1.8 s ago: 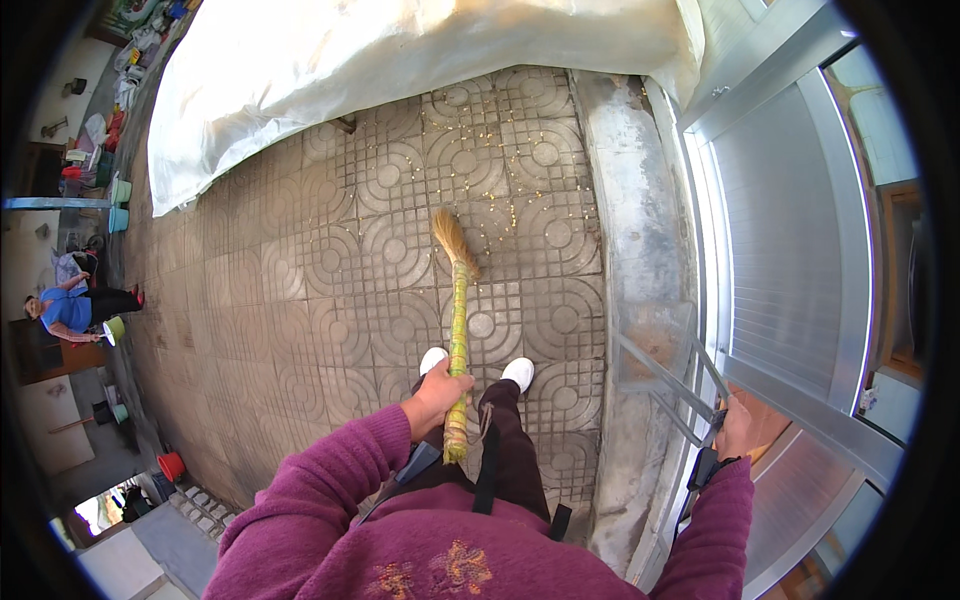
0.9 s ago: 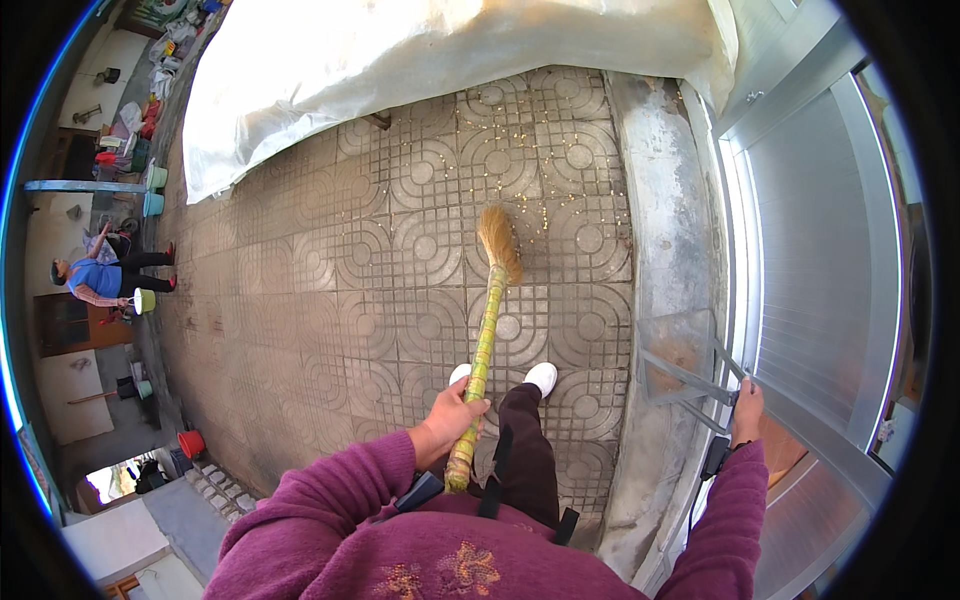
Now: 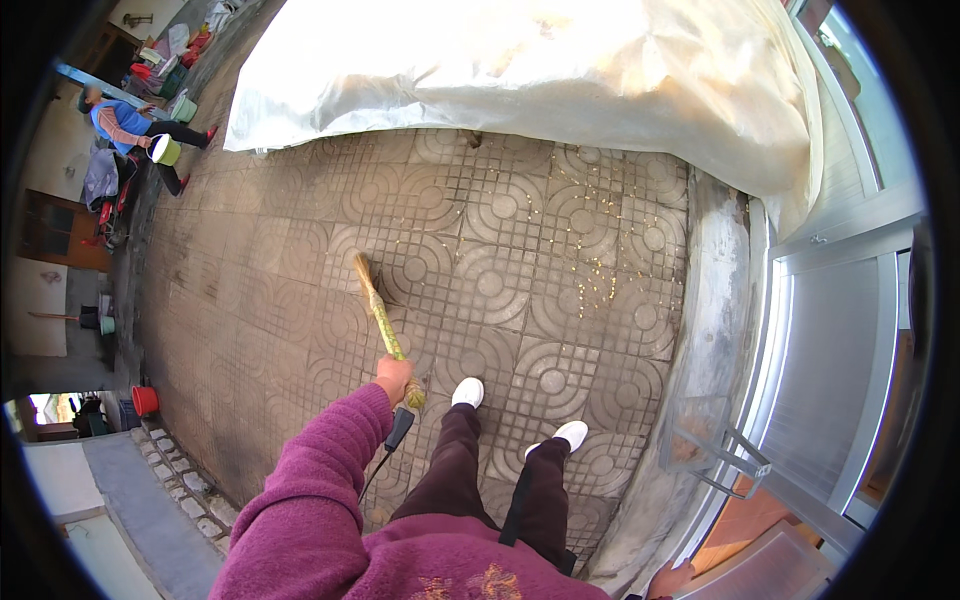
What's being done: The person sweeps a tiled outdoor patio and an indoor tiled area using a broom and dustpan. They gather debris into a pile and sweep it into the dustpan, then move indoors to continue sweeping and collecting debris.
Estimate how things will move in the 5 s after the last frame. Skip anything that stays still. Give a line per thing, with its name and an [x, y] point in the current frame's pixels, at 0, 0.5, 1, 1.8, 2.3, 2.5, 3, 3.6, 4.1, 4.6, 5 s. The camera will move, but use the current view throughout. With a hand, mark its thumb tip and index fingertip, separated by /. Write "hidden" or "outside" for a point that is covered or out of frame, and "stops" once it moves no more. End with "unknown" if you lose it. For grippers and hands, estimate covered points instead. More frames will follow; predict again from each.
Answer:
straw broom with yellow-green handle: [382, 319] [427, 320] [294, 318] [445, 293] [285, 291] [261, 291] [309, 238] [327, 230] [398, 245] [291, 221] [289, 236]
left hand: [415, 367]/[410, 362] [416, 411]/[414, 389] [319, 347]/[314, 347] [423, 380]/[416, 351] [307, 335]/[300, 332] [279, 307]/[279, 311] [315, 278]/[310, 272] [304, 301]/[304, 281] [338, 322]/[345, 297] [287, 267]/[284, 261] [258, 308]/[259, 288]
right hand: [671, 562]/[682, 562] [615, 534]/[631, 525] [621, 517]/[634, 506] [629, 493]/[641, 484] [623, 480]/[639, 472] [561, 483]/[583, 482] [528, 447]/[544, 437] [525, 459]/[543, 450] [535, 474]/[553, 467] [523, 470]/[541, 464] [522, 452]/[540, 444]

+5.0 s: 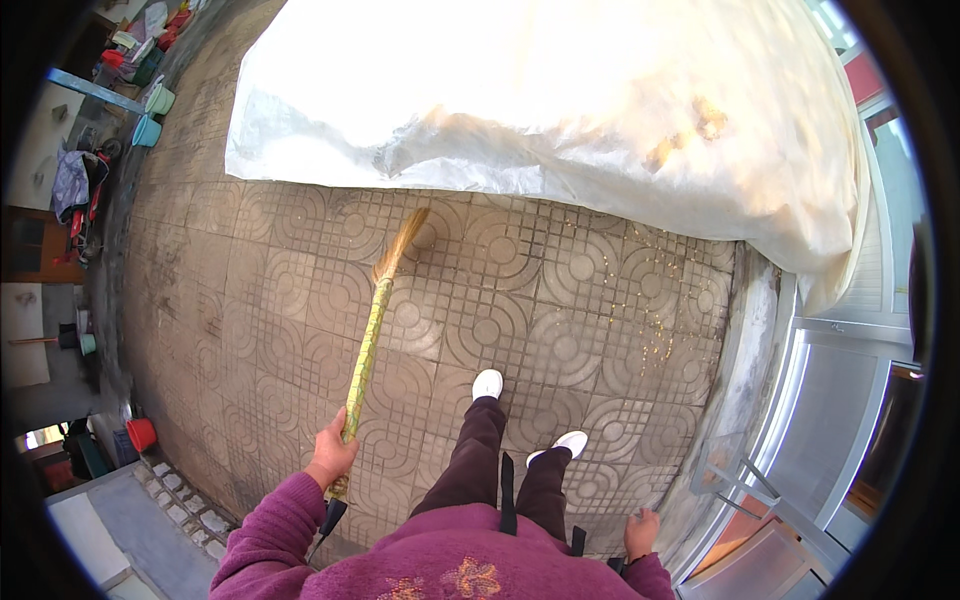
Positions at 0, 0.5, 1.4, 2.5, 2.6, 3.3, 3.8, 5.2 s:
straw broom with yellow-green handle: [370, 333] [457, 344] [556, 323] [661, 343] [659, 346] [674, 309] [693, 271] [687, 351]
left hand: [355, 435]/[342, 403] [422, 432]/[417, 401] [512, 414]/[504, 377] [622, 389]/[621, 360] [619, 391]/[620, 360] [635, 344]/[642, 318] [670, 302]/[673, 280] [633, 439]/[640, 405]
right hand: [629, 519]/[640, 510] [617, 526]/[629, 517] [619, 554]/[628, 549] [598, 564]/[606, 561] [600, 563]/[607, 561] [597, 567]/[604, 563] [598, 566]/[606, 563] [682, 531]/[686, 526]

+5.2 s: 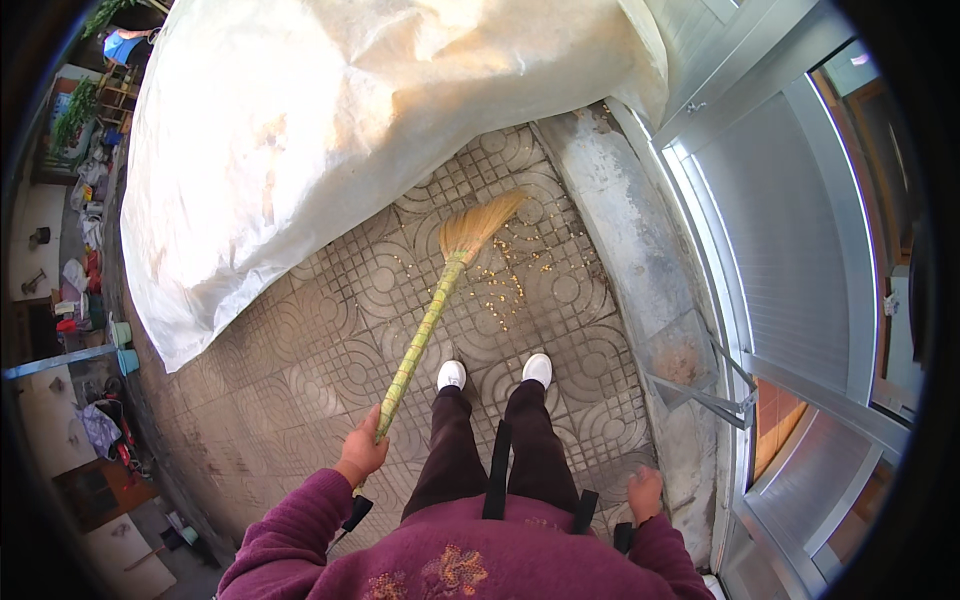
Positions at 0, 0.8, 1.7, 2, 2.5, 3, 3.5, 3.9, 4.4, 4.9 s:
straw broom with yellow-green handle: [429, 318] [404, 371] [406, 348] [379, 334] [463, 349] [406, 411] [491, 374] [443, 381] [465, 437] [552, 363]
left hand: [386, 437]/[378, 404] [424, 443]/[411, 425] [408, 423]/[395, 398] [402, 392]/[389, 375] [465, 450]/[447, 424] [442, 450]/[439, 446] [520, 457]/[499, 435] [480, 439]/[464, 426] [503, 503]/[500, 495] [568, 376]/[574, 380]
right hand: [631, 480]/[639, 471] [639, 474]/[646, 463] [695, 474]/[706, 457] [748, 439]/[772, 420] [747, 406]/[766, 388] [742, 410]/[756, 387] [741, 399]/[757, 379] stops

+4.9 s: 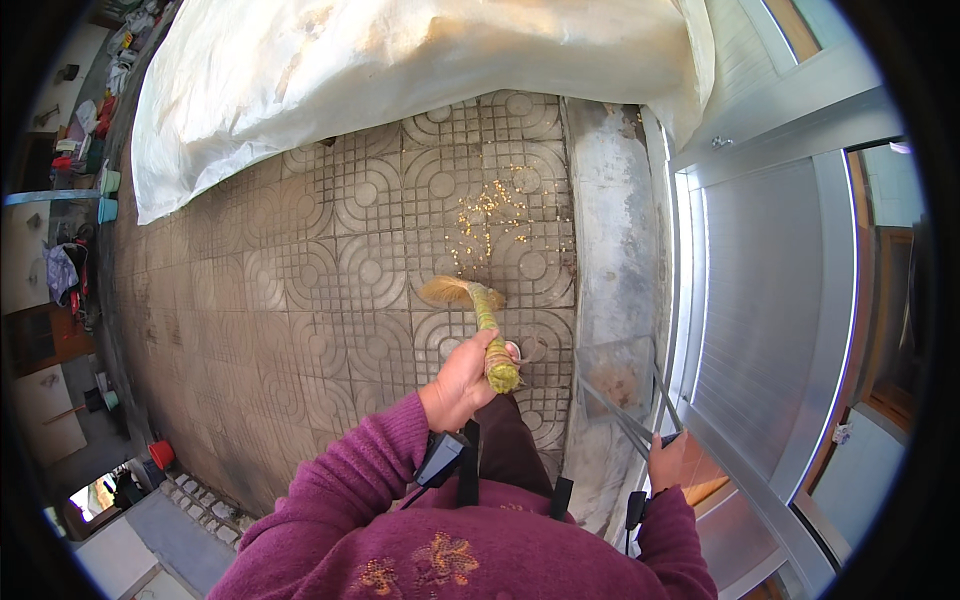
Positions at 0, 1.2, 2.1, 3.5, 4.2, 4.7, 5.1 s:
straw broom with yellow-green handle: [483, 312] [462, 284] [459, 317] [669, 552] [753, 561] [786, 548] [817, 516]
gray metal long-handled dustpan: [618, 387] [557, 447] [440, 476] [512, 559] [658, 569] [729, 563] [793, 534]
left hand: [494, 330]/[499, 338] [379, 312]/[396, 295] [366, 341]/[382, 322] [602, 559]/[609, 544] [718, 587]/[716, 578] [755, 577]/[751, 571] [792, 550]/[787, 548]
right hand: [658, 438]/[687, 430] [560, 533]/[567, 540] [429, 540]/[429, 547] outside outside outside [805, 568]/[794, 575]

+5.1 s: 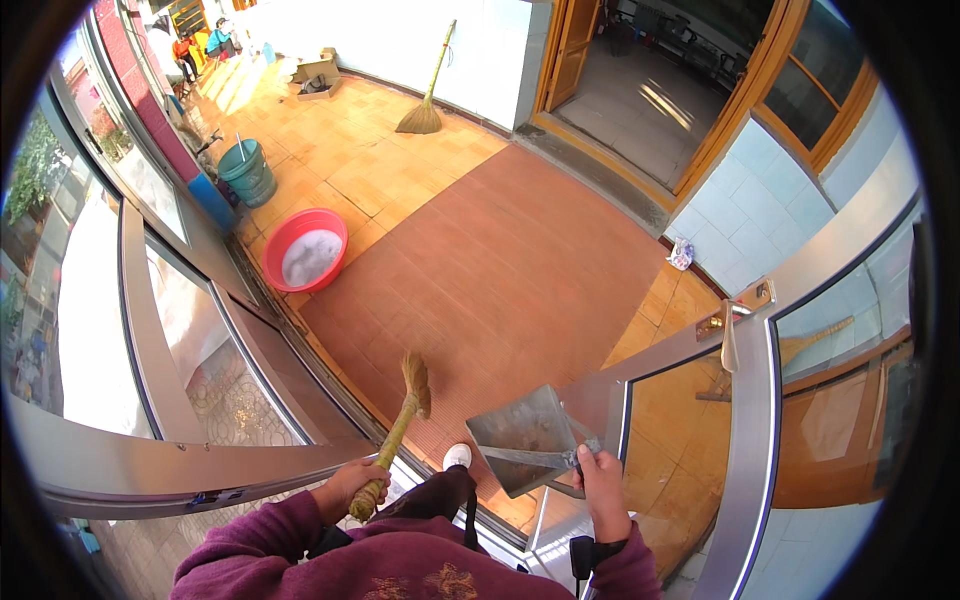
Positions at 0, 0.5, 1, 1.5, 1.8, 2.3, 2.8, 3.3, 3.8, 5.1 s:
straw broom with yellow-green handle: [399, 427] [395, 400] [391, 343] [366, 264] [364, 224] [363, 162] [358, 136] [356, 105] [365, 96] [382, 96]
gray metal long-handled dustpan: [525, 441] [537, 369] [556, 355] [551, 297] [537, 268] [510, 207] [493, 148] [474, 134] [470, 144] [466, 144]
left hand: [388, 474]/[388, 477] [389, 452]/[391, 454] [396, 384]/[396, 391] [375, 303]/[373, 307] [370, 252]/[369, 257] [373, 179]/[374, 181] [363, 147]/[364, 148] [356, 112]/[356, 115] [368, 91]/[372, 96] [384, 86]/[388, 92]
right hand: [582, 449]/[579, 469] [629, 350]/[626, 373] [626, 319]/[621, 337] [606, 247]/[603, 265] [592, 216]/[591, 231] [540, 155]/[542, 166] [513, 105]/[515, 111] [494, 94]/[495, 100] [482, 116]/[487, 122] [454, 52]/[450, 44]

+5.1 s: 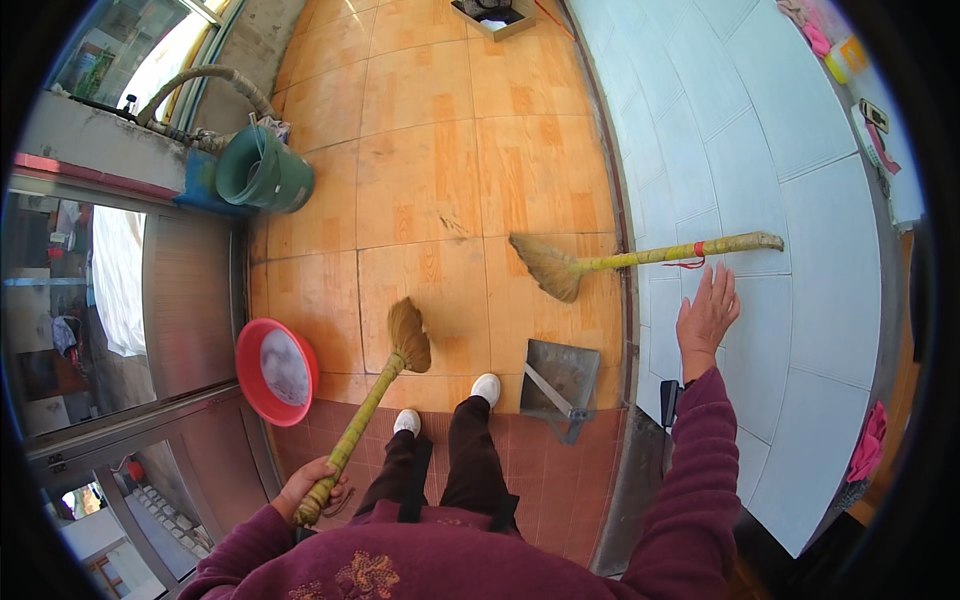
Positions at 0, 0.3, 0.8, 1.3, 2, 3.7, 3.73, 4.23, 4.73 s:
straw broom with yellow-green handle: [369, 405] [364, 412] [357, 424] [338, 462] [338, 561] outside outside outside outside
straw broom with red band and string: [630, 258] [629, 259] [618, 305] [537, 360] [442, 417] [251, 514] [249, 510] [231, 483] [222, 466]
left hand: [331, 474]/[341, 473] [337, 478]/[344, 476] [343, 490]/[349, 487] [337, 514]/[341, 512] [365, 596]/[368, 591] outside outside outside outside
right hand: [692, 302]/[709, 273] [746, 253]/[746, 234] [721, 371]/[722, 363] [609, 489]/[617, 485] [478, 482]/[484, 485] [211, 518]/[211, 515] [212, 515]/[210, 509] [182, 473]/[189, 469] [240, 465]/[243, 453]

